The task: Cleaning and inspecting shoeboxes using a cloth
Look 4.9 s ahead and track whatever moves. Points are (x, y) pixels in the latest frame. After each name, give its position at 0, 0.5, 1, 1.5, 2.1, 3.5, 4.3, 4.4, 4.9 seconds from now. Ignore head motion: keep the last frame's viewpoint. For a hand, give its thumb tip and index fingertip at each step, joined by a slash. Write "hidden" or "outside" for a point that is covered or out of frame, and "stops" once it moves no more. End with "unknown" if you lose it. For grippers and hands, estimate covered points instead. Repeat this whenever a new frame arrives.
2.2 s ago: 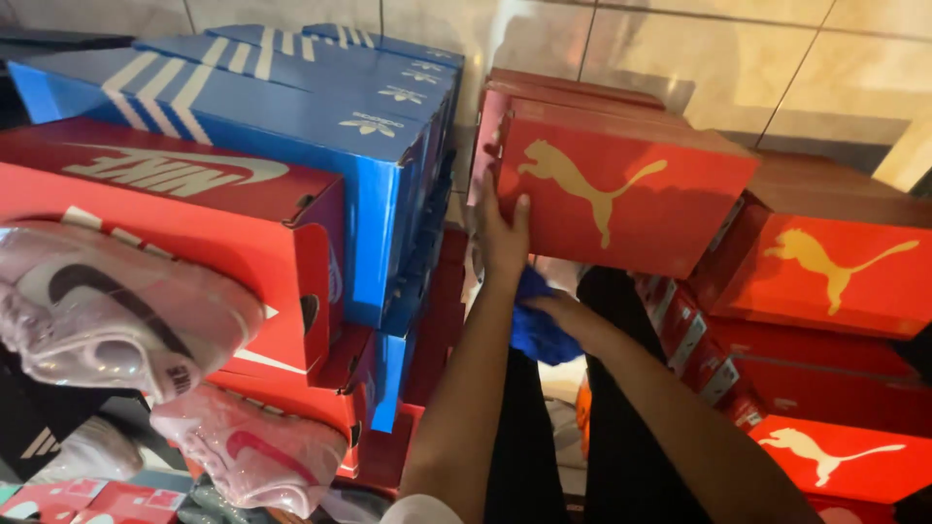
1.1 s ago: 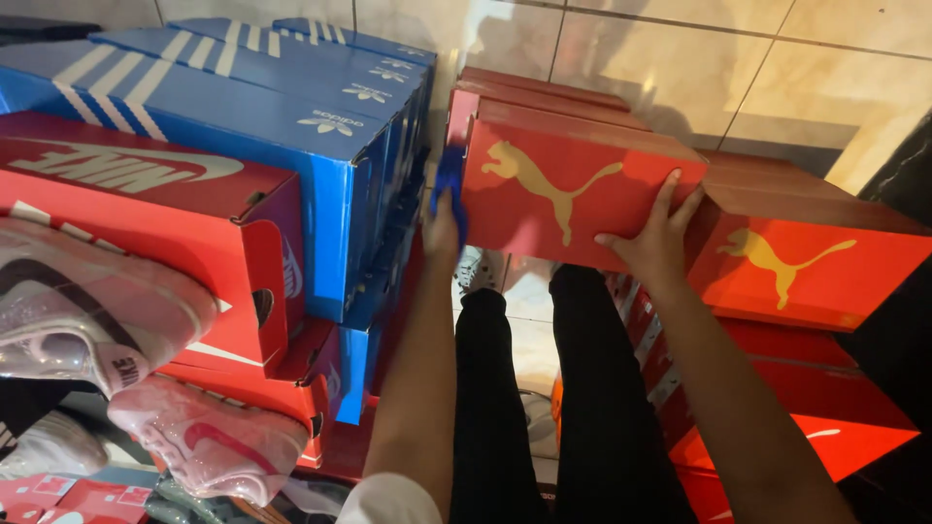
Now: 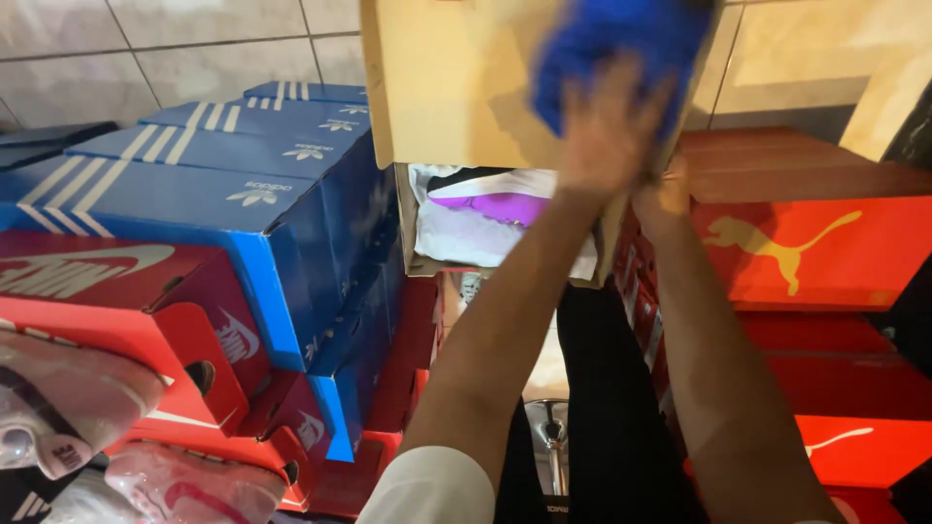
blue cleaning cloth: (619, 51) (606, 85) (498, 49) (454, 44) (462, 131) (554, 403) (686, 375) stops
red Puma shoebox: (517, 189) (510, 202) (532, 190) (533, 187) (562, 179) (636, 268) (777, 271) stops
left hand: (657, 114)/(652, 77) (616, 155)/(624, 122) (530, 101)/(538, 68) (498, 75)/(486, 29) (467, 192)/(481, 163) (556, 352)/(522, 326) (719, 335)/(684, 277) (723, 331)/(692, 284) (726, 325)/(686, 265)
right hand: (627, 176)/(630, 153) (630, 179)/(639, 166) (642, 182)/(655, 164) (645, 182)/(660, 163) (653, 191)/(691, 171) (846, 267)/(842, 221) outside outside outside

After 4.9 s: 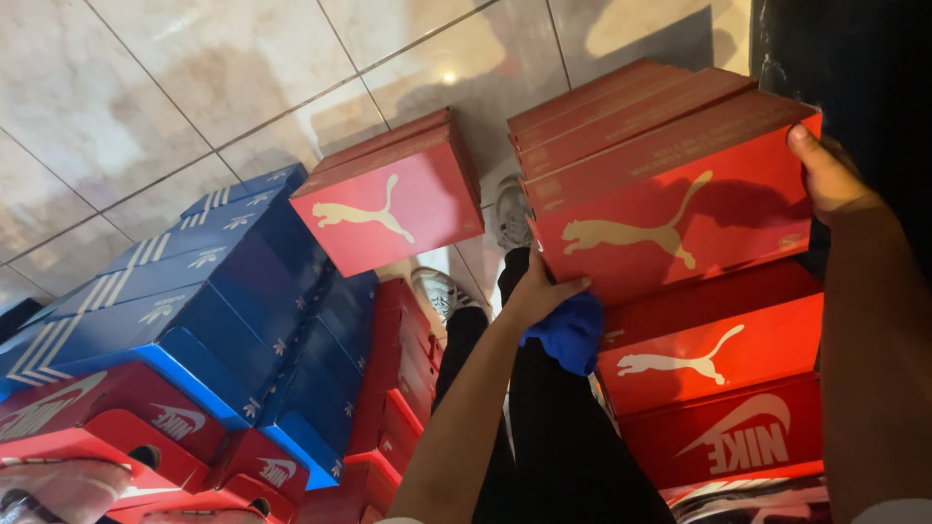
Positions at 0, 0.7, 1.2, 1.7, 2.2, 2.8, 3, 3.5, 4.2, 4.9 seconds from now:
blue cleaning cloth: (569, 330) (572, 329) (449, 287) (445, 214) (464, 198) (408, 168) (428, 162) (467, 124) (388, 153) (436, 155)
red Puma shoebox: (670, 208) (680, 200) (507, 269) stops
faded red Puma shoebox: (384, 204) (384, 204) (384, 204) (384, 204) (416, 216) (404, 227) (404, 225) (402, 220) (406, 204) (408, 188)
left hand: (582, 285)/(552, 242) (582, 287)/(553, 236) (422, 273)/(432, 256) (393, 232)/(370, 233) (385, 223)/(375, 223) (365, 218)/(348, 214) (364, 212)/(353, 202) (362, 208)/(352, 197) (355, 201)/(353, 184) (361, 188)/(356, 176)
right hand: (800, 134)/(780, 131) (808, 121)/(811, 113) (474, 285)/(468, 244) (450, 234)/(454, 194) (452, 223)/(438, 196) (388, 177)/(399, 159) (391, 165)/(416, 156) (432, 126)/(458, 105) (403, 188)/(370, 175) (457, 182)/(413, 154)

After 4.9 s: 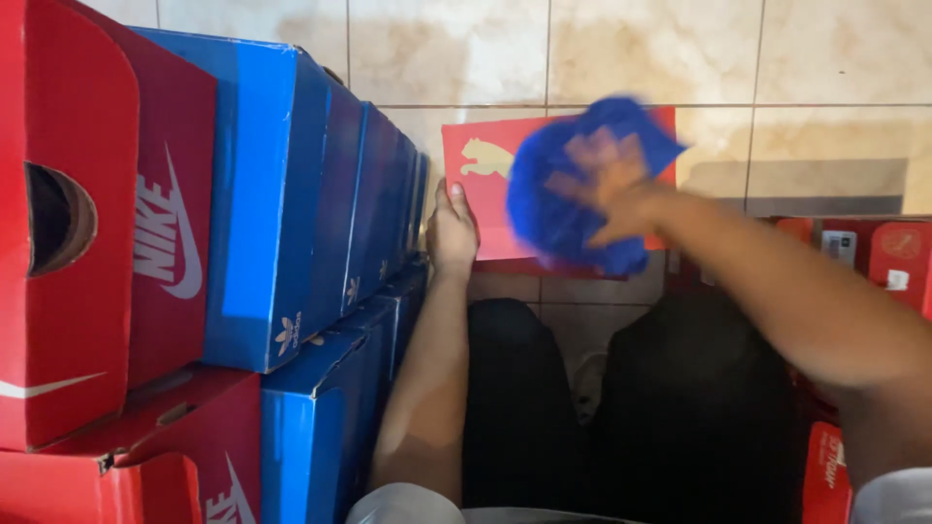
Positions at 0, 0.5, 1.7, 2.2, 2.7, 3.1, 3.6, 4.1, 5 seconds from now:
blue cleaning cloth: (582, 186) (664, 197) (647, 183) (748, 82) (702, 36) (642, 29) (626, 54) (602, 62) (527, 118)
faded red Puma shoebox: (561, 186) (569, 188) (563, 192) (580, 182) (586, 146) (572, 158) (567, 170) (572, 170) (588, 156)
left hand: (457, 186)/(445, 179) (466, 176)/(457, 172) (456, 184)/(454, 188) (425, 131)/(430, 139) (448, 40)/(437, 31) (424, 30)/(447, 40) (421, 45)/(449, 56) (418, 50)/(445, 62) (425, 45)/(435, 31)
right hand: (587, 238)/(552, 172) (639, 189)/(672, 174) (628, 170)/(667, 161) (789, 66)/(775, 77) (682, 95)/(718, 59) (663, 91)/(659, 15) (592, 96)/(577, 54) (577, 89)/(586, 50) (487, 153)/(489, 145)

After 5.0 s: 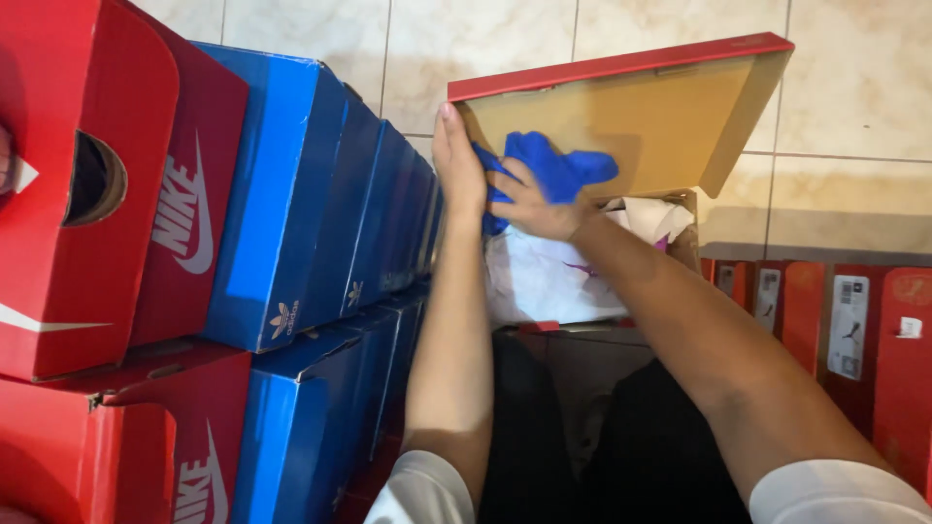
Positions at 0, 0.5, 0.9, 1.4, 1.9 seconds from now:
blue cleaning cloth: (542, 172) (560, 155) (756, 174) (675, 198) (686, 194)
faded red Puma shoebox: (590, 211) (581, 212) (591, 234) (579, 217) (575, 221)
left hand: (448, 106)/(460, 94) (432, 119)/(455, 109) (466, 173)/(486, 202) (520, 199)/(482, 206) (495, 210)/(470, 210)
right hand: (503, 201)/(505, 194) (572, 180)/(540, 167) (780, 115)/(754, 117) (656, 155)/(685, 172) (686, 155)/(696, 172)

